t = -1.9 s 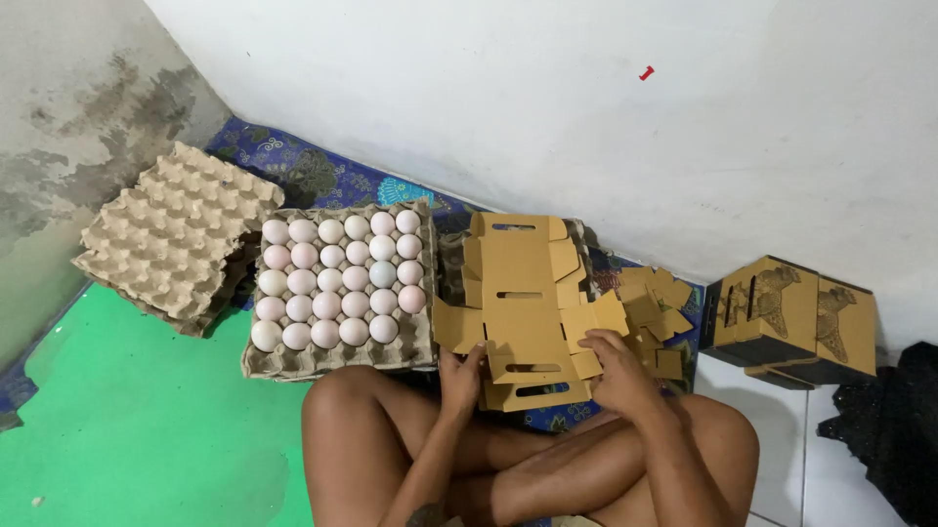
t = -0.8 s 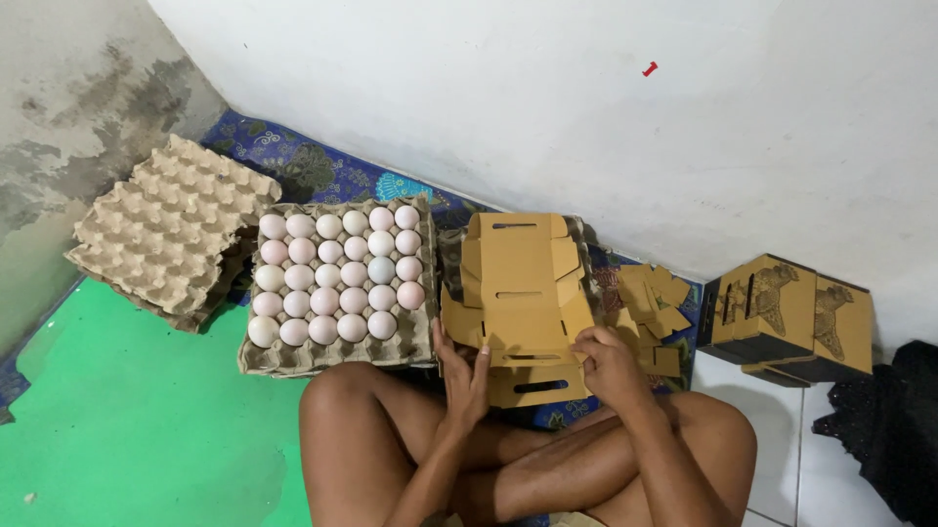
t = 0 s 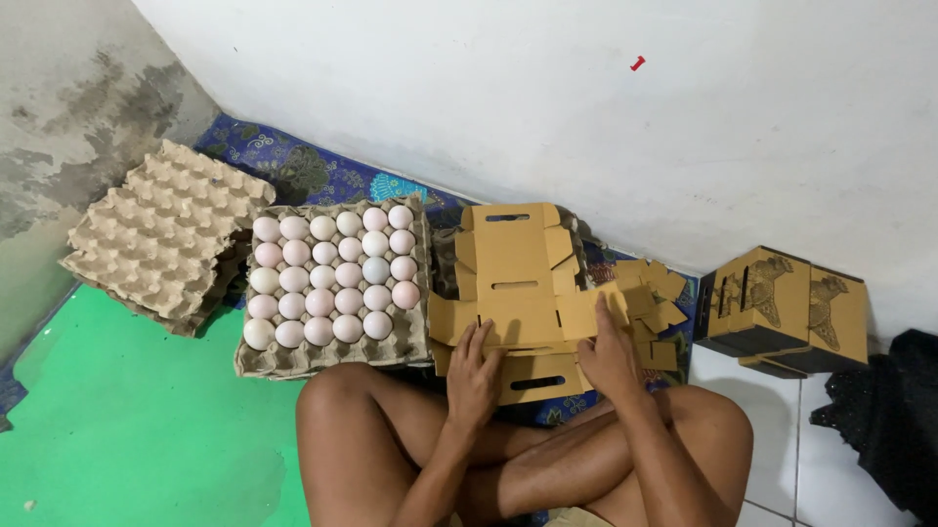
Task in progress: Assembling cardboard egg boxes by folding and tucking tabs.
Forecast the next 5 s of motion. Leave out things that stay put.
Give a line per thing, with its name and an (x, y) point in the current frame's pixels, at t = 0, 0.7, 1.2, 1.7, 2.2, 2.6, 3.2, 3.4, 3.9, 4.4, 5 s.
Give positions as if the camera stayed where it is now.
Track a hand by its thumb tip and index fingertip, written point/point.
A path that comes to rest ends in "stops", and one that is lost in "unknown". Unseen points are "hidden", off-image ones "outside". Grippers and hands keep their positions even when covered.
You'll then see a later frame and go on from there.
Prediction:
brown cardboard egg box with handle: (516, 293) (517, 295) (516, 293) (520, 295) (527, 298) (535, 302) stops
left hand: (500, 354)/(504, 353) (503, 355)/(495, 355) (499, 355)/(495, 345) (490, 365)/(501, 350) (500, 359)/(471, 312) (508, 364)/(474, 308) (507, 374)/(493, 321) (503, 367)/(493, 319) stops
right hand: (588, 338)/(605, 292) (561, 328)/(576, 316) (567, 303)/(583, 272) (571, 297)/(572, 272) (574, 314)/(577, 310) (578, 335)/(580, 329) (580, 336)/(579, 327) (583, 335)/(578, 325) (582, 335)/(581, 324) (575, 331)/(578, 324) (628, 334)/(640, 328)

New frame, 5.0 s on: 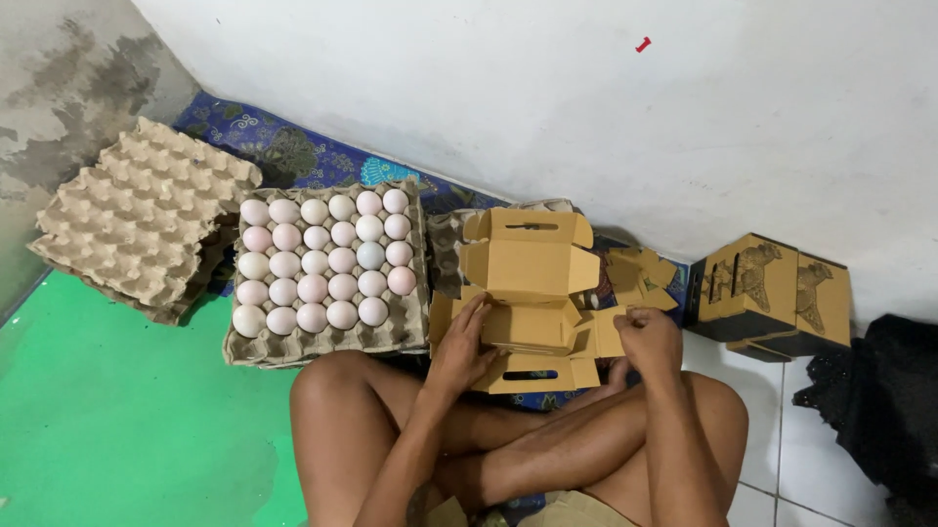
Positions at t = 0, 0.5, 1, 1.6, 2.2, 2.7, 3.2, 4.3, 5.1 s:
brown cardboard egg box with handle: (528, 296) (529, 295) (528, 297) (525, 295) (525, 297) (526, 293) (524, 291) (540, 294) (555, 280)
left hand: (500, 354)/(491, 307) (500, 357)/(491, 309) (500, 353)/(489, 307) (500, 357)/(488, 308) (501, 355)/(487, 309) (501, 356)/(489, 307) (504, 355)/(486, 307) (513, 345)/(503, 311) (485, 320)/(479, 314)
right hand: (617, 324)/(629, 318) (611, 336)/(620, 325) (613, 344)/(635, 333) (598, 321)/(602, 319) (553, 336)/(573, 332) (560, 331)/(575, 329) (555, 314)/(573, 313) (582, 301)/(595, 304) (604, 297)/(603, 293)

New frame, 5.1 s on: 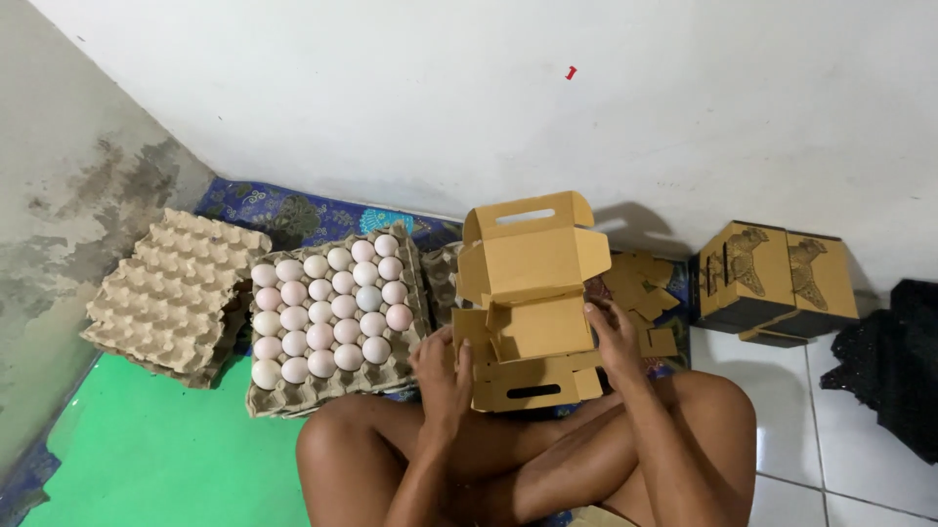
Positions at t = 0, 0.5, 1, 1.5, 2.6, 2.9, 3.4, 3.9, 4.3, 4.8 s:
brown cardboard egg box with handle: (532, 293) (514, 295) (505, 313) (505, 328) (512, 315) (514, 312) (511, 310) (508, 323) (506, 325) (501, 320)
left hand: (467, 339)/(461, 334) (461, 337)/(469, 327) (476, 360)/(473, 340) (479, 350)/(476, 348) (479, 339)/(473, 330) (480, 339)/(477, 331) (476, 336)/(472, 330) (487, 341)/(460, 317) (486, 344)/(452, 316) (490, 348)/(427, 309)
right hand: (582, 303)/(587, 299) (566, 310)/(566, 300) (556, 328)/(557, 308) (559, 336)/(562, 314) (558, 319)/(562, 302) (556, 317)/(561, 303) (558, 320)/(561, 311) (551, 322)/(553, 321) (543, 329)/(552, 328) (621, 281)/(623, 284)

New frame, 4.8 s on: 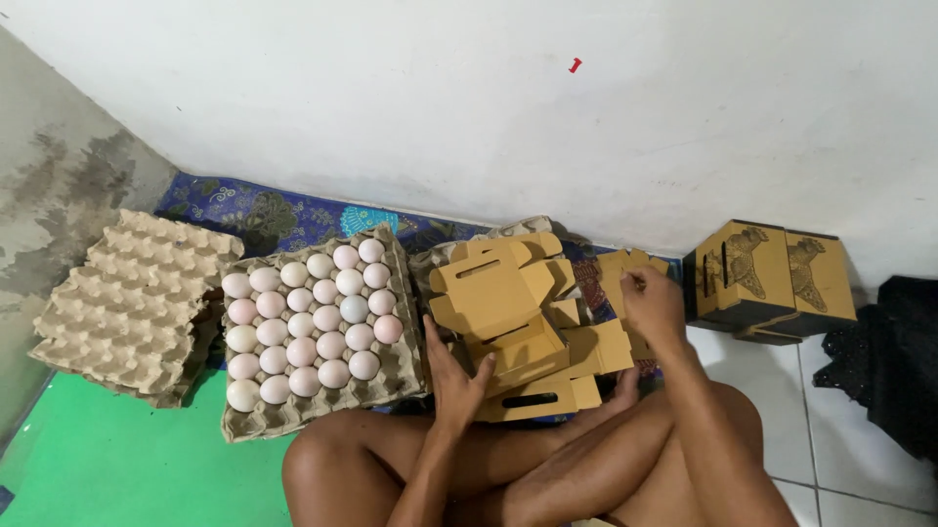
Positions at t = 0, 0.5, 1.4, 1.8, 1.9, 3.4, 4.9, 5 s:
left hand: (491, 355)/(423, 316) (498, 374)/(495, 340) (514, 379)/(513, 370) (516, 381)/(515, 367) (517, 382)/(515, 367) (514, 384)/(513, 360) (488, 353)/(467, 349) (484, 354)/(472, 344)
right hand: (624, 278)/(624, 279) (618, 300)/(619, 281) (648, 298)/(660, 307) (638, 309)/(659, 311) (638, 315)/(654, 316) (625, 315)/(645, 316) (540, 343)/(532, 325) (524, 346)/(528, 316)

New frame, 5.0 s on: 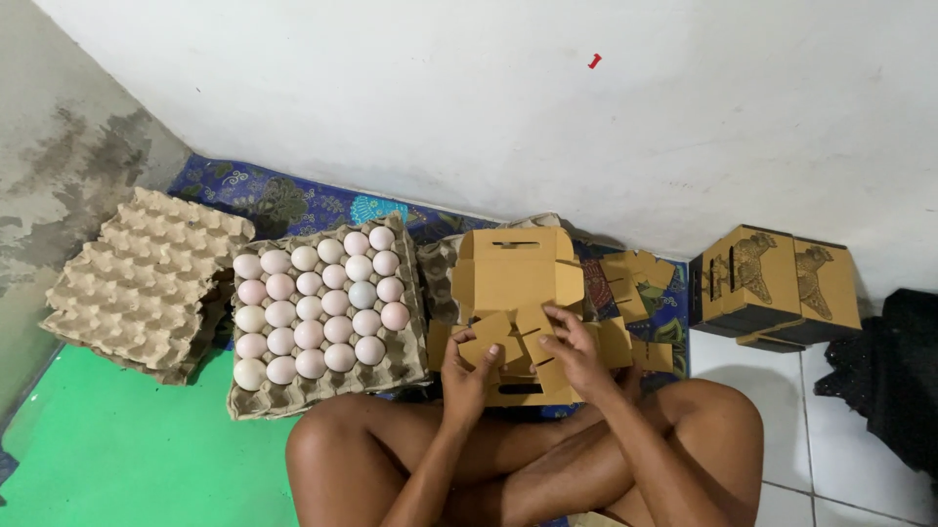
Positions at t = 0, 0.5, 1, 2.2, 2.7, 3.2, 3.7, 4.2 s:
long slotted cardboard divider strip: (545, 354) (544, 361) (540, 368) (538, 370) (539, 371) (553, 335) (519, 349) (523, 335)
short slotted cardboard divider piece: (497, 332) (509, 335) (511, 325) (508, 334) (507, 336) (531, 304) (498, 325) (509, 323)
left hand: (494, 345)/(482, 335) (505, 353)/(500, 346) (504, 353)/(498, 346) (505, 355)/(495, 349) (507, 356)/(487, 348) (488, 349)/(492, 353) (494, 355)/(490, 338) (496, 353)/(494, 336)
right hand: (534, 340)/(538, 311) (533, 340)/(538, 310) (532, 349)/(534, 315) (534, 355)/(532, 341) (523, 362)/(518, 343) (553, 339)/(557, 298) (518, 373)/(517, 340) (536, 332)/(531, 329)

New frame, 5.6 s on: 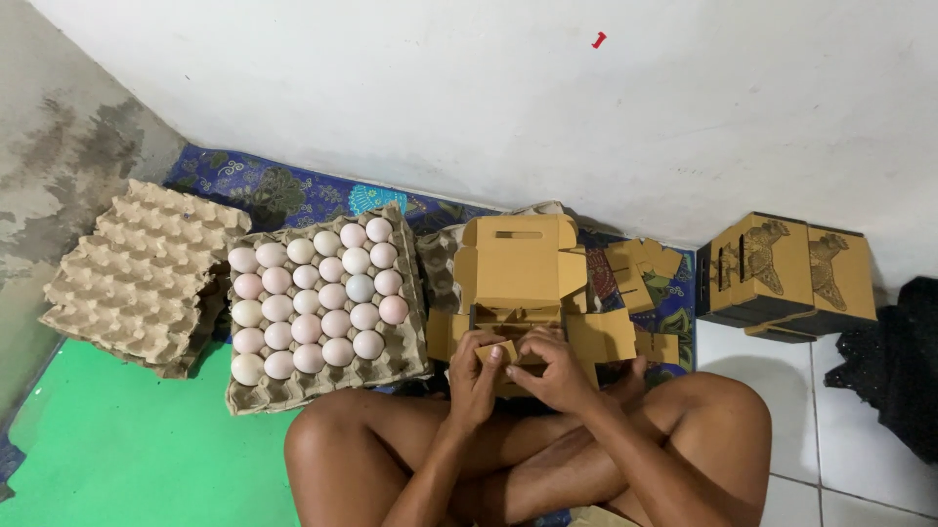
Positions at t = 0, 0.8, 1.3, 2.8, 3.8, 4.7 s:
short slotted cardboard divider piece: (516, 318) (546, 332) (536, 337) stops
short slotted cardboard divider piece: (495, 353) (487, 334) (501, 332) stops
left hand: (495, 346)/(506, 341) (488, 340)/(490, 338) (499, 342)/(498, 340) (503, 344)/(501, 332) (499, 342)/(501, 333) (512, 342)/(473, 312)
right hand: (506, 365)/(522, 363) (555, 333)/(544, 321) (541, 339)/(543, 311) (536, 335)/(539, 324) (536, 335)/(536, 325) (581, 299)/(610, 283)

